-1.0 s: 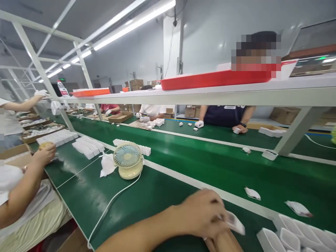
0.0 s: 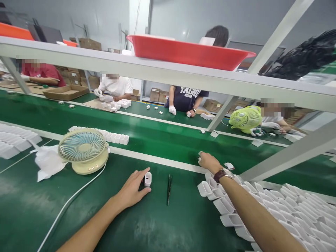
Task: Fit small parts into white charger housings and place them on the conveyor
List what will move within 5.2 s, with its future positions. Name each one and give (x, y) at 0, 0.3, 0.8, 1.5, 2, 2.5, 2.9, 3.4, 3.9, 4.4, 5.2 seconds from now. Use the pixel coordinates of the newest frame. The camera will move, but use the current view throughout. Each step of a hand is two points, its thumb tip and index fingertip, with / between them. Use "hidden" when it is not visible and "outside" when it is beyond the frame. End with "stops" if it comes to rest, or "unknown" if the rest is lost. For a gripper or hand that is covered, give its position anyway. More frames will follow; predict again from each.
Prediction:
white charger housing: (148, 179) (147, 180) (146, 179) (147, 183) (151, 188) (151, 189) (151, 188) (151, 188) (153, 189) (156, 191) (157, 189)
small white charger insert: (200, 159) (162, 176) (159, 182) (169, 184) (164, 188) (163, 188) (165, 188) (164, 187) (161, 187) (161, 188) (165, 186)
left hand: (148, 186)/(150, 167) (147, 185)/(149, 169) (146, 185)/(148, 166) (149, 189)/(150, 177) (154, 193)/(156, 178) (155, 193)/(157, 181) (154, 192)/(156, 181) (153, 192)/(156, 181) (155, 194)/(158, 181) (153, 194)/(159, 184) (156, 196)/(158, 192)
right hand: (194, 158)/(196, 156) (169, 179)/(157, 172) (163, 185)/(157, 174) (170, 192)/(167, 176) (167, 197)/(163, 181) (166, 199)/(162, 181) (167, 198)/(164, 180) (167, 197)/(164, 179) (163, 199)/(162, 179) (163, 197)/(160, 182) (163, 197)/(160, 185)

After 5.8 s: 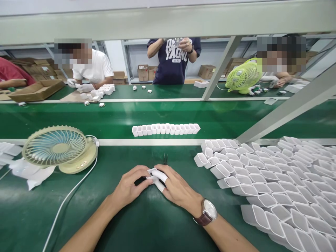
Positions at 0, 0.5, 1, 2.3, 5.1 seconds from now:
white charger housing: (152, 174) (149, 176) (149, 176) (149, 148) (209, 130)
left hand: (150, 179)/(151, 177) (152, 184)/(150, 163) (153, 179)/(151, 167) (145, 145)/(144, 144) unknown
right hand: (159, 180)/(150, 170) (154, 187)/(153, 166) (153, 183)/(150, 170) (163, 170)/(159, 161) (161, 170)/(157, 164)

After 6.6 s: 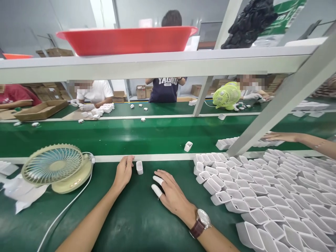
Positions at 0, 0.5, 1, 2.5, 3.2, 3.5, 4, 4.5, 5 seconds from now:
left hand: (130, 155)/(135, 157) (132, 156)/(137, 159) (143, 167)/(142, 159) (162, 196)/(160, 193) stops
right hand: (155, 185)/(151, 177) (168, 175)/(159, 167) (156, 179)/(157, 166) (168, 181)/(155, 165) (167, 180)/(155, 167) (168, 180)/(155, 164) (169, 178)/(157, 166) (167, 178)/(155, 172) (168, 177)/(155, 171)

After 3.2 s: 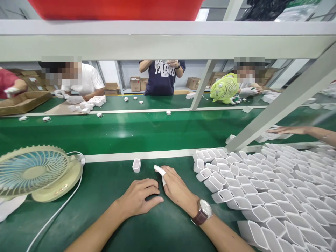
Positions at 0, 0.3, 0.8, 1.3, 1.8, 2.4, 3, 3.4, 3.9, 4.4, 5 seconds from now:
left hand: (162, 199)/(159, 195) (161, 199)/(160, 195) (161, 199)/(159, 195) (161, 198)/(160, 194) (162, 197)/(160, 194) (163, 196)/(160, 194) (163, 196)/(159, 194) (162, 196)/(159, 193) (163, 198)/(159, 193) (165, 206)/(159, 193) (167, 208)/(160, 193)

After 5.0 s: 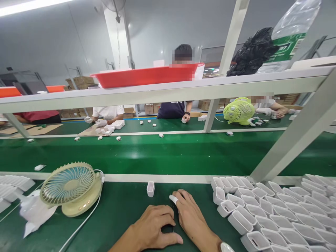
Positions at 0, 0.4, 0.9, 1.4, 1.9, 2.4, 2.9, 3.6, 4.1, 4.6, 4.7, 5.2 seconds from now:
left hand: (184, 246)/(175, 225) (184, 243)/(175, 224) (184, 239)/(175, 224) (183, 236)/(175, 224) (182, 236)/(174, 224) (181, 230)/(173, 226) (181, 232)/(174, 226) (181, 234)/(173, 225) (181, 235)/(174, 226) (182, 238)/(174, 226) (183, 239)/(174, 225) (180, 233)/(173, 227)

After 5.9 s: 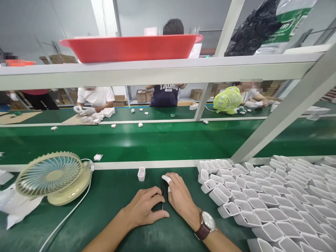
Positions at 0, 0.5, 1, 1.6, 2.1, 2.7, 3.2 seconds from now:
white charger housing: (141, 174) (141, 174) (141, 174) (141, 174) (141, 174) (142, 174) (144, 181)
left hand: (168, 212)/(164, 201) (167, 210)/(168, 199) (159, 195)/(161, 197) (162, 198)/(160, 201) (160, 197)/(160, 199) (146, 175)/(141, 161) (151, 180)/(146, 167)
right hand: (173, 187)/(161, 177) (167, 182)/(163, 181) (171, 182)/(164, 175) (170, 183)/(163, 174) (168, 182)/(161, 176) stops

